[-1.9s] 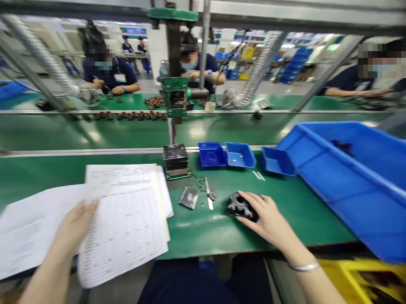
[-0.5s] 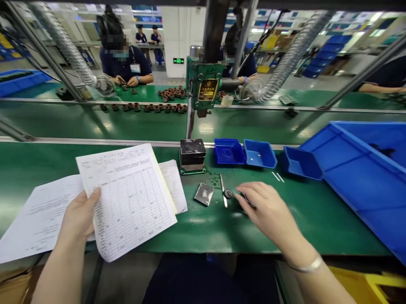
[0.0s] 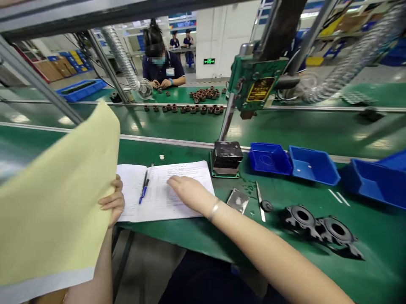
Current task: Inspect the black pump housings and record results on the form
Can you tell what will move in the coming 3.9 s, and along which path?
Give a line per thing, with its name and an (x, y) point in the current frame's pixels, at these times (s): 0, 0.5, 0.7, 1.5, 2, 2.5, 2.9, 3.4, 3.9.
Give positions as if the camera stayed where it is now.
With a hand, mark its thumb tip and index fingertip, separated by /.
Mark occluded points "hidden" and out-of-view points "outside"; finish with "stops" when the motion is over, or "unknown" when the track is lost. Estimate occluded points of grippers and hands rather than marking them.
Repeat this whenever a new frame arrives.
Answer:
inspection form sheets with yellow backing: (60, 207) (61, 238) (63, 236) (184, 191) (184, 193) (186, 193) (185, 190) stops
black pen with blue cap: (143, 189) (140, 198) (149, 195) (230, 168) (193, 191) (194, 184) (176, 180) (185, 188) (186, 191)
left hand: (108, 181)/(113, 176) (102, 194)/(108, 185) (103, 192)/(109, 184) (161, 175)/(160, 172) (164, 220)/(158, 197) (169, 244)/(164, 210) (175, 243)/(167, 208) (177, 231)/(170, 206) (177, 231)/(171, 206)
right hand: (178, 187)/(172, 187) (142, 191)/(144, 192) (141, 191)/(141, 193) (229, 156)/(219, 153) (192, 196)/(188, 187) (196, 178)/(191, 173) (176, 181)/(174, 184) (177, 191)/(181, 194) (178, 193)/(181, 196)

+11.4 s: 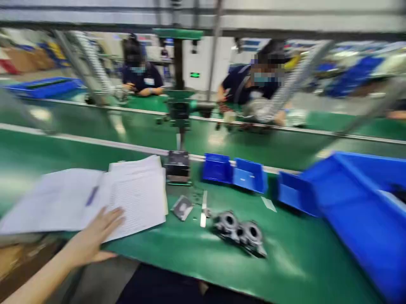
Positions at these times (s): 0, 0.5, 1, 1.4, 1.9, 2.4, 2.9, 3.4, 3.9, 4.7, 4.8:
black pen with blue cap: hidden (178, 203) (142, 196) (143, 197) (124, 198) (134, 208) (135, 209) (135, 208) (146, 201) stops
left hand: (114, 255)/(122, 223) (110, 257)/(119, 218) (105, 258)/(115, 219) (105, 255)/(117, 218) (107, 251)/(118, 219) (108, 248)/(118, 217) stops

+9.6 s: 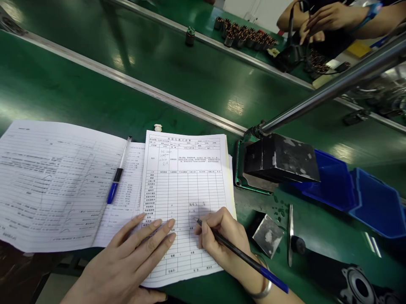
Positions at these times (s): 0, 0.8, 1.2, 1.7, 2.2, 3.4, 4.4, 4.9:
black pen with blue cap: (242, 256) (237, 252) (236, 254) (235, 253) (234, 249) (236, 250) stops

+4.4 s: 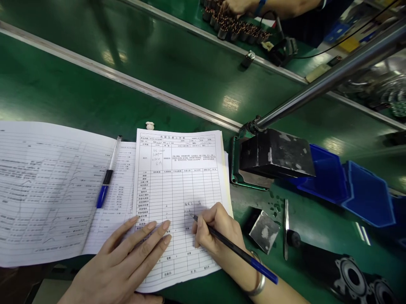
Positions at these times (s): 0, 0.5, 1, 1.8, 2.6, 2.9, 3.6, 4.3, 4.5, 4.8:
black pen with blue cap: (235, 249) (235, 249) (235, 249) (238, 247) (240, 249) (239, 248) (240, 249) (241, 249) (241, 247) (258, 245)
right hand: (200, 220)/(208, 228) (200, 221)/(207, 228) (201, 221)/(208, 229) (203, 221)/(211, 229) (203, 219)/(212, 229) (202, 220)/(210, 228) (204, 220)/(212, 228) (205, 220)/(212, 228) (205, 220)/(212, 228) (213, 218)/(222, 227)

